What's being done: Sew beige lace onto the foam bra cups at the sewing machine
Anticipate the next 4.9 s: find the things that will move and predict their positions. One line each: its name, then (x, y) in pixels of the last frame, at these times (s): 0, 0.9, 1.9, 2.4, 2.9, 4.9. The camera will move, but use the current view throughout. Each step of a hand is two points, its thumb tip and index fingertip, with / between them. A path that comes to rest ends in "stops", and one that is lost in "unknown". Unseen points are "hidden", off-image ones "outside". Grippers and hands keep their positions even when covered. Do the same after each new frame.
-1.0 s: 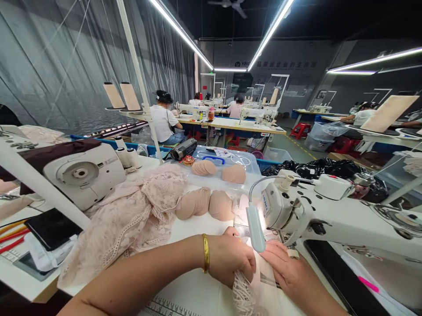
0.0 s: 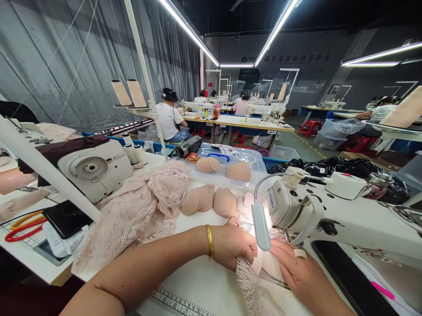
lace-covered beige bra cup: (256, 263) (257, 259) (264, 250) (259, 246) (259, 251) (255, 233)
left hand: (243, 270)/(238, 266) (238, 245)/(238, 249) (254, 247)/(251, 250) (252, 259)/(250, 248) (243, 265)/(246, 253) (252, 257)/(248, 258)
right hand: (279, 258)/(263, 244) (277, 274)/(263, 269) (284, 250)/(275, 247) (277, 265)/(265, 247) (276, 257)/(264, 240) (283, 260)/(272, 250)

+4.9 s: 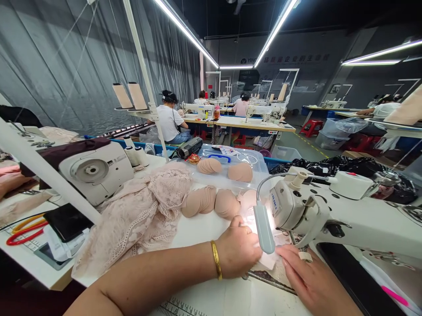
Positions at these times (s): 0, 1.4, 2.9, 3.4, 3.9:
lace-covered beige bra cup: (258, 235) (250, 214) (233, 217) (241, 246) (243, 262)
left hand: (255, 261)/(251, 261) (250, 188)/(245, 181) unknown
right hand: (288, 263)/(276, 253) (275, 261)/(268, 256) (275, 259)/(265, 251) unknown

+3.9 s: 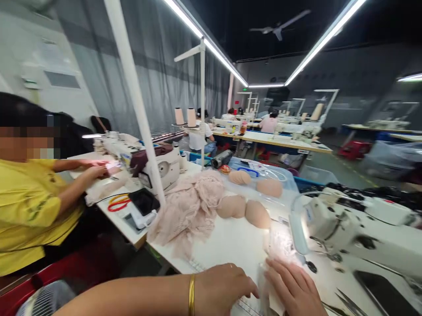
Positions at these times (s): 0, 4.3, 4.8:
black thread snips: (347, 303) hidden (289, 287)
left hand: outside/(257, 305) (233, 270)/(243, 254) (236, 298)/(250, 296)

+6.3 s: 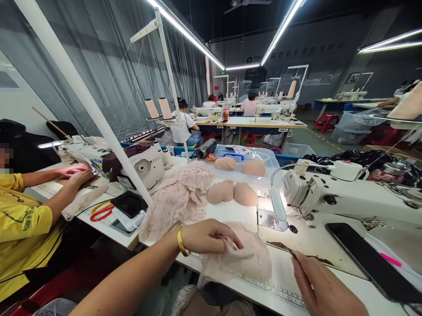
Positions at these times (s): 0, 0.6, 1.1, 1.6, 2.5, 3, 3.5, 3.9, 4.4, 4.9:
beige lace piece: (239, 256) (245, 271) (250, 266) (249, 254) (257, 253) (248, 261) (258, 219) (249, 208) (250, 216) (249, 215)
beige foam bra cup: hidden hidden hidden hidden (243, 239) (235, 268) hidden hidden hidden hidden
black thread snips: (293, 255) (316, 258) stops
left hand: (219, 251)/(235, 252) (242, 269)/(243, 260) (263, 245)/(250, 236) (232, 210)/(229, 199) (236, 223)/(236, 216) (263, 285)/(275, 235) (249, 221)/(245, 221) (255, 237)/(254, 237) (263, 232)/(257, 234) (264, 233)/(260, 232)
right hand: (297, 271)/(292, 254) (265, 259)/(257, 257) (267, 247)/(263, 242) (269, 236)/(268, 243) (283, 235)/(266, 238) (264, 256)/(266, 270) (284, 234)/(268, 227) (278, 236)/(266, 237) (284, 238)/(271, 236) (285, 239)/(274, 240)

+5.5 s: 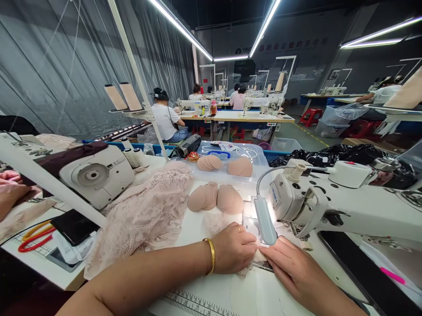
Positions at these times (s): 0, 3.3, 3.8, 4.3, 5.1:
beige lace piece: (236, 230) (239, 294) (238, 295) (255, 313) (258, 277)
beige foam bra cup: hidden (246, 295) (246, 298) (268, 300) (266, 254)
left hand: (252, 255)/(249, 254) (228, 252)/(240, 267) (237, 268)/(239, 262) outside (248, 273)/(251, 274)

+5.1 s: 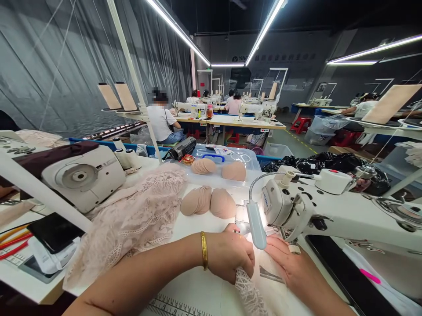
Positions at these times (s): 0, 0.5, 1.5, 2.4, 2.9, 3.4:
beige lace piece: (249, 283) (249, 281) (253, 269) (260, 258) (262, 252) (254, 248)
beige foam bra cup: (257, 259) (258, 257) (255, 249) (249, 230) (244, 221) (246, 223)
left hand: (239, 279)/(243, 280) (239, 276)/(242, 278) (238, 252)/(233, 256) (239, 238)/(240, 248) unknown
right hand: (270, 254)/(257, 244) (272, 253)/(259, 242) (269, 280)/(259, 281) (280, 260)/(267, 254) (280, 248)/(270, 243) (267, 264)/(257, 250)

